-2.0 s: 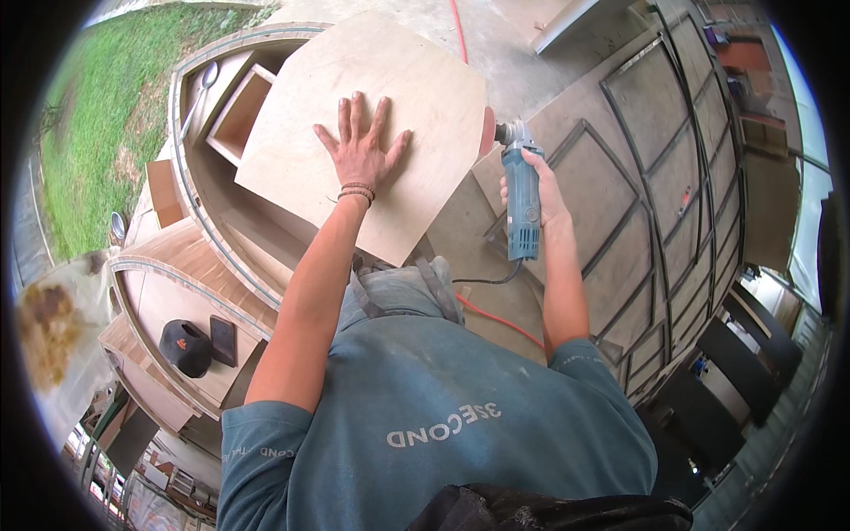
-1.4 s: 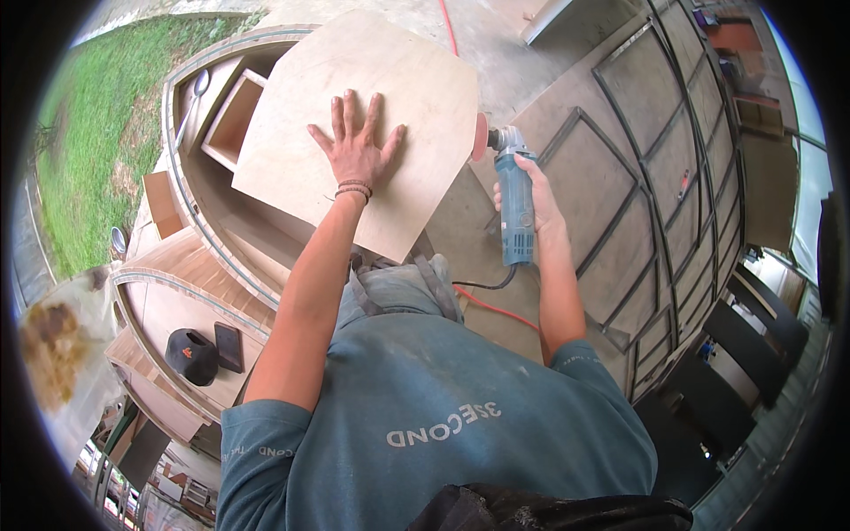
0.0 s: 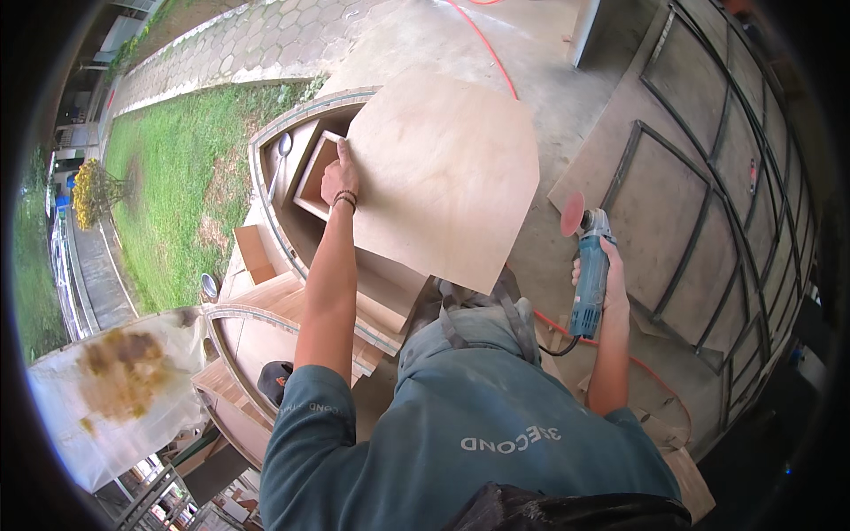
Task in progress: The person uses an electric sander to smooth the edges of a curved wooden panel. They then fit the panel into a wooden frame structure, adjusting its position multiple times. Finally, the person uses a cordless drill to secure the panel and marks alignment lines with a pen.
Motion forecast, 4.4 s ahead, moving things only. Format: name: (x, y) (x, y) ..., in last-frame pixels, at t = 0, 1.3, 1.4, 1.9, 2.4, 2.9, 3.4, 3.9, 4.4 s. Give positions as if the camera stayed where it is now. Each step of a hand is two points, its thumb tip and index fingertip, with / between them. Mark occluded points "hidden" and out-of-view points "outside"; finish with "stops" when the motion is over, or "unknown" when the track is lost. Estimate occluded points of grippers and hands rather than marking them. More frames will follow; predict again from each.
curved plywood panel: (442, 177) (437, 197) (440, 198) (442, 195) (443, 195) hidden hidden hidden (438, 190)
blue electric disc sander: (588, 272) (593, 272) (594, 265) (591, 251) (591, 249) (589, 249) (588, 254) stops
left hand: (343, 141)/(347, 168) (408, 102)/(384, 107) (397, 113)/(366, 110) (461, 180)/(424, 149) (462, 178)/(425, 148) unknown
right hand: (605, 238)/(584, 249) (598, 239)/(584, 255) (596, 232)/(584, 248) (587, 219)/(579, 233) (585, 217)/(578, 232) (585, 216)/(577, 233) (584, 221)/(576, 239) (585, 232)/(577, 251) (584, 225)/(576, 245)

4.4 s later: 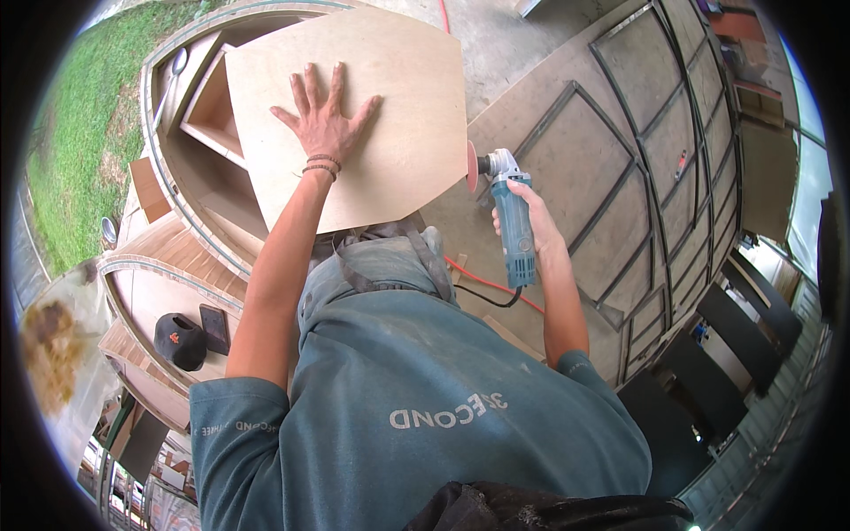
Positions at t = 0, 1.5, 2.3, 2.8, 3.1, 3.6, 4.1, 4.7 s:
blue electric disc sander: (513, 216) (513, 171) (510, 134) (511, 146) (514, 177) (523, 234) (526, 344) (485, 453)
right hand: (514, 181)/(500, 199) (514, 137)/(499, 156) (515, 101)/(499, 119) (515, 112)/(499, 130) (515, 144)/(499, 162) (525, 188)/(506, 201) (565, 289)/(537, 273) (483, 433)/(486, 415)

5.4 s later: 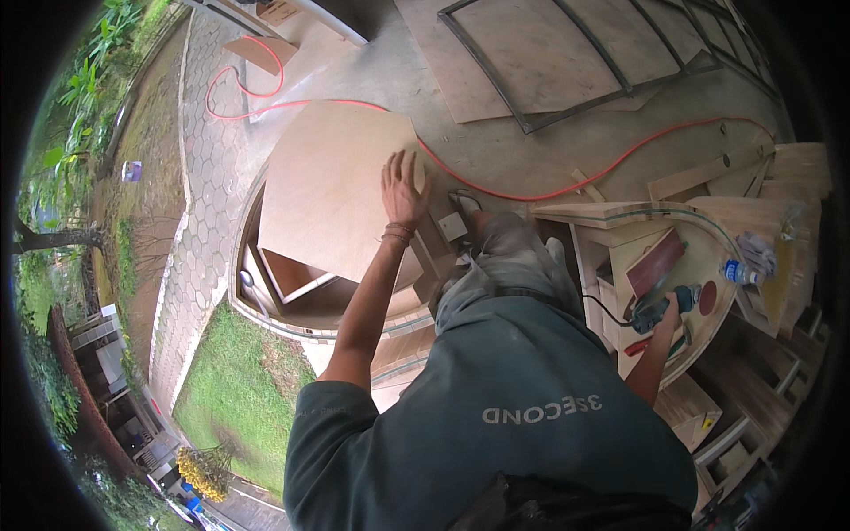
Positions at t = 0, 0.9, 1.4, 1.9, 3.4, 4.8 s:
curved plywood panel: (340, 190) (357, 191) (366, 186) (314, 179) (347, 229) (342, 235)
left hand: (434, 175)/(417, 154) (308, 201)/(280, 208) (276, 189)/(283, 209) (303, 277)/(327, 267) (398, 280)/(402, 294) (427, 268)/(378, 281)
right hand: (667, 293)/(664, 302) (530, 226)/(531, 220) (430, 206)/(428, 201) (351, 83)/(344, 99) (360, 137)/(363, 139) (355, 138)/(360, 140)

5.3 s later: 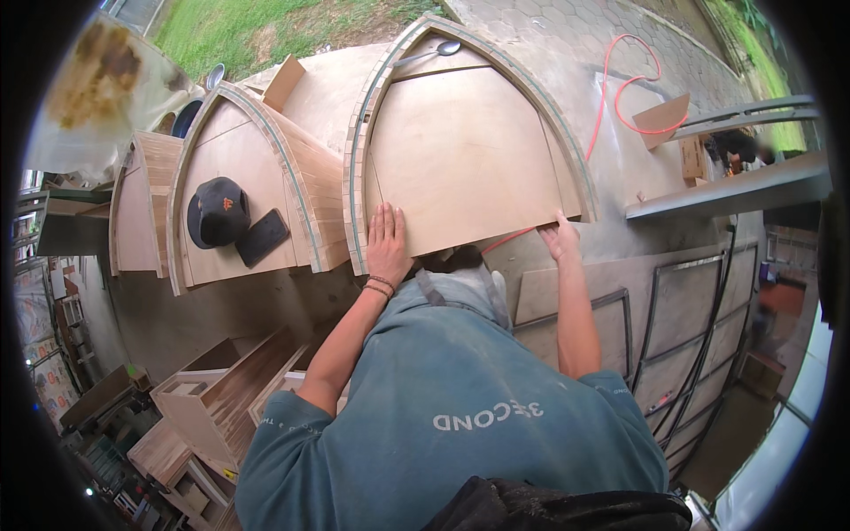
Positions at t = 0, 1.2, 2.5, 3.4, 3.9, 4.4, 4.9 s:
left hand: (403, 250)/(396, 208) (397, 249)/(407, 248) stops

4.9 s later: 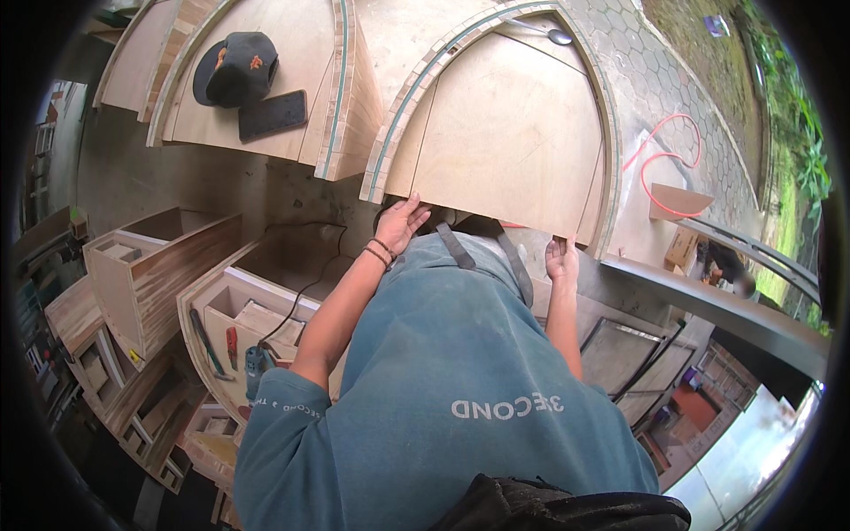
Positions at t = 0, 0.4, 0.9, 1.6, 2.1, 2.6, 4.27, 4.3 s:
left hand: (414, 194)/(421, 197) (412, 193)/(421, 198) (409, 193)/(418, 196) (403, 194)/(411, 199) (403, 194)/(411, 197) (397, 193)/(406, 195) (409, 195)/(418, 198) (409, 195)/(418, 198)

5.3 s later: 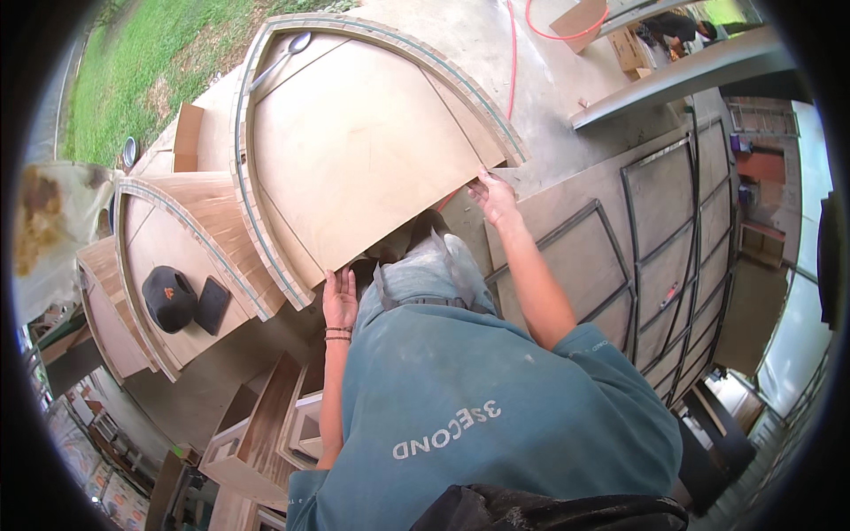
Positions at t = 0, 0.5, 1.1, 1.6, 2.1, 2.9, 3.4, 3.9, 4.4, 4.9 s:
curved plywood panel: (361, 149) (361, 153) (360, 151) (360, 153) (355, 146) (356, 144) (354, 149) (366, 153) (364, 161) (370, 165)
left hand: (325, 273)/(334, 265) (320, 275)/(327, 268) (320, 277)/(326, 269) (323, 277)/(330, 269) (333, 269)/(342, 263) (336, 267)/(346, 262) (326, 260)/(326, 263) (289, 191)/(273, 175) (284, 192)/(271, 179) (282, 196)/(268, 184)
right hand: (480, 168)/(477, 170) (474, 171)/(470, 174) (473, 172)/(470, 176) (475, 170)/(473, 174) (487, 164)/(482, 165) (492, 161)/(488, 162) (489, 166)/(482, 168) (485, 174)/(482, 183) (486, 179)/(484, 192) (488, 185)/(487, 194)

